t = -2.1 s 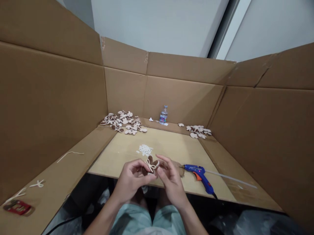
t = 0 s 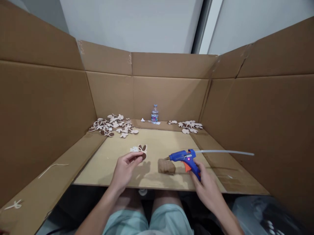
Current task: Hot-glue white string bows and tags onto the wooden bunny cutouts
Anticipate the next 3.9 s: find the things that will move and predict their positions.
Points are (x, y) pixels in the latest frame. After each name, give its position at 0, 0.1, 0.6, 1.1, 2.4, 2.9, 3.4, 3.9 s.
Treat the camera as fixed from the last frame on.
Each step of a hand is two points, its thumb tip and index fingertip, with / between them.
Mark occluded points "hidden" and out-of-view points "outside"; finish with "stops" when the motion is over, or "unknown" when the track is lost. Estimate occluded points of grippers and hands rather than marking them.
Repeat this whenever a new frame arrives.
blue hot glue gun: (187, 158) (184, 159) (173, 165) (174, 167) (183, 160) (188, 168) stops
brown bunny cutout with white bow: (142, 152) (145, 155) (146, 165) (144, 167) (142, 165) (126, 155) (121, 153) (124, 154)
left hand: (143, 157)/(144, 153) (146, 163)/(146, 158) (150, 176)/(148, 166) (148, 179)/(146, 168) (145, 175)/(143, 166) (129, 163)/(127, 155) (124, 161)/(124, 154) (127, 162)/(126, 155)
right hand: (193, 170)/(191, 162) (188, 173)/(188, 162) (175, 180)/(178, 167) (177, 181)/(179, 168) (186, 172)/(188, 164) (186, 174)/(195, 170) (133, 167)/(135, 166) (138, 185)/(135, 189)

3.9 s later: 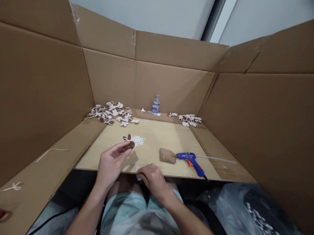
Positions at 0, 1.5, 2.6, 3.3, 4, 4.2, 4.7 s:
brown bunny cutout with white bow: (129, 142) (146, 154) (149, 160) (155, 177) (171, 142) hidden hidden
small white loop tag: (138, 168) (138, 168) hidden hidden (139, 167) (142, 160) (141, 152)
left hand: (132, 150)/(130, 143) (146, 166)/(150, 160) (150, 173)/(152, 169) (160, 193)/(155, 186) (146, 172)/(147, 182) (148, 168)/(151, 175) (130, 125)/(127, 124)
right hand: (140, 172)/(137, 175) (160, 170)/(159, 169) (156, 170)/(164, 167) (160, 181)/(156, 179) (181, 173)/(179, 161) (189, 162)/(193, 148) (196, 162)/(193, 160)

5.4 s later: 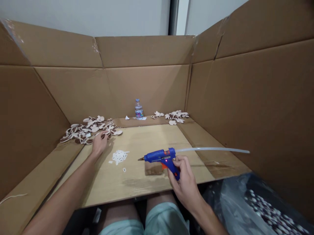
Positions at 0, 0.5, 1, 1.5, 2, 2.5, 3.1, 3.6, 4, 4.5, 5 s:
blue hot glue gun: (164, 157) (166, 157) (163, 166) (164, 168) (169, 177) (179, 174) (178, 163) (166, 166) (163, 171) stops
brown bunny cutout with white bow: (105, 134) (116, 162) (121, 179) (124, 184) (150, 183) (164, 182) (139, 178) (125, 182) (127, 182) (125, 185) (124, 185)
left hand: (110, 133)/(109, 132) (115, 164)/(110, 165) (126, 187)/(128, 179) (130, 193)/(132, 186) (155, 193)/(153, 193) (165, 189)/(164, 182) (145, 187)/(140, 174) (127, 191)/(125, 181) (129, 193)/(128, 180) (128, 196)/(127, 183) (127, 196)/(127, 182)
right hand: (172, 168)/(171, 166) (171, 170)/(172, 164) (163, 184)/(164, 169) (161, 186)/(166, 173) (166, 188)/(170, 185) (172, 187)/(173, 183) (171, 180)/(174, 171) (164, 182)/(169, 169) (161, 185)/(164, 174) (163, 188)/(166, 177) (164, 188)/(166, 176)

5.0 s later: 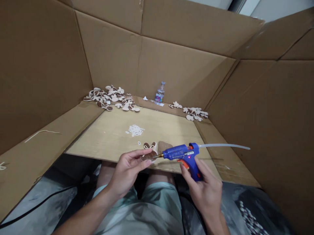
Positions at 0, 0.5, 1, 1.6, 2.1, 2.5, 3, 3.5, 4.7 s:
blue hot glue gun: (184, 154) (185, 154) (193, 148) (195, 153) stops
brown bunny cutout with white bow: (150, 151) (150, 151) (132, 137) (121, 134) (126, 139) (137, 145) (148, 151) (154, 153) (159, 159)
small white loop tag: (139, 143) (139, 143) (139, 143) (139, 143) (135, 163) (146, 160) (162, 156) (161, 162) (162, 168)
left hand: (152, 161)/(152, 150) (151, 161)/(150, 150) (137, 145)/(133, 135) (125, 139)/(124, 130) (129, 145)/(129, 136) (137, 154)/(138, 143) (149, 159)/(150, 150) (155, 164)/(158, 156) (159, 172)/(160, 166)
right hand: (183, 166)/(187, 158) (185, 166)/(189, 157) (191, 153)/(195, 153) (151, 159)/(152, 150) (138, 168)/(132, 166) (154, 160)/(147, 161) (166, 160)/(164, 158) (166, 169)/(168, 167) (162, 170)/(170, 165)

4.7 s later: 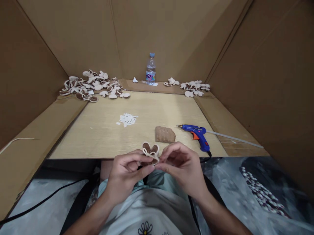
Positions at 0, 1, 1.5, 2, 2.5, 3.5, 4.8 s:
blue hot glue gun: (197, 133) (197, 133) (193, 132) (194, 128) (188, 128) (194, 139) (183, 138)
brown bunny cutout with white bow: (151, 154) (153, 181) hidden hidden hidden hidden hidden
brown bunny cutout with white bow: hidden hidden (119, 95) (120, 88) (137, 128) (173, 144) (142, 142)
left hand: (153, 169)/(152, 162) (143, 173)/(139, 162) (124, 98)/(122, 96) (128, 86)/(126, 83) (139, 132)/(128, 130) (180, 153)/(175, 150) (147, 153)/(142, 140)
right hand: (156, 168)/(166, 159) (161, 173)/(161, 169) (197, 140)/(198, 137) (198, 134)/(197, 135) (185, 142)/(187, 133) (186, 149)/(188, 145) (180, 149)/(183, 142)

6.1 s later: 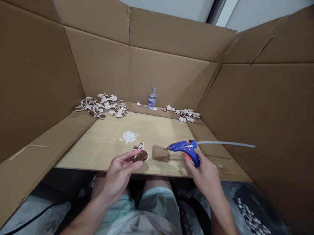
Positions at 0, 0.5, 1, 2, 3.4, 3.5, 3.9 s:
blue hot glue gun: (186, 148) (183, 156) (174, 161) stops
brown bunny cutout with white bow: (140, 153) (120, 142) (109, 140) (108, 142) (110, 146) (110, 146) (117, 156)
small white loop tag: hidden hidden hidden (129, 139) (115, 152) (117, 152) (120, 164)
left hand: (143, 162)/(140, 150) (124, 149)/(122, 139) (113, 146)/(112, 137) (111, 148)/(112, 138) (115, 155)/(117, 147) (115, 154)/(117, 148) (118, 163)/(117, 156)
right hand: (185, 157)/(189, 154) (184, 158)/(189, 161) (136, 148)/(133, 146) (132, 141)/(130, 139) (120, 152)/(119, 149) (120, 153)/(121, 148) (124, 158)/(127, 144)

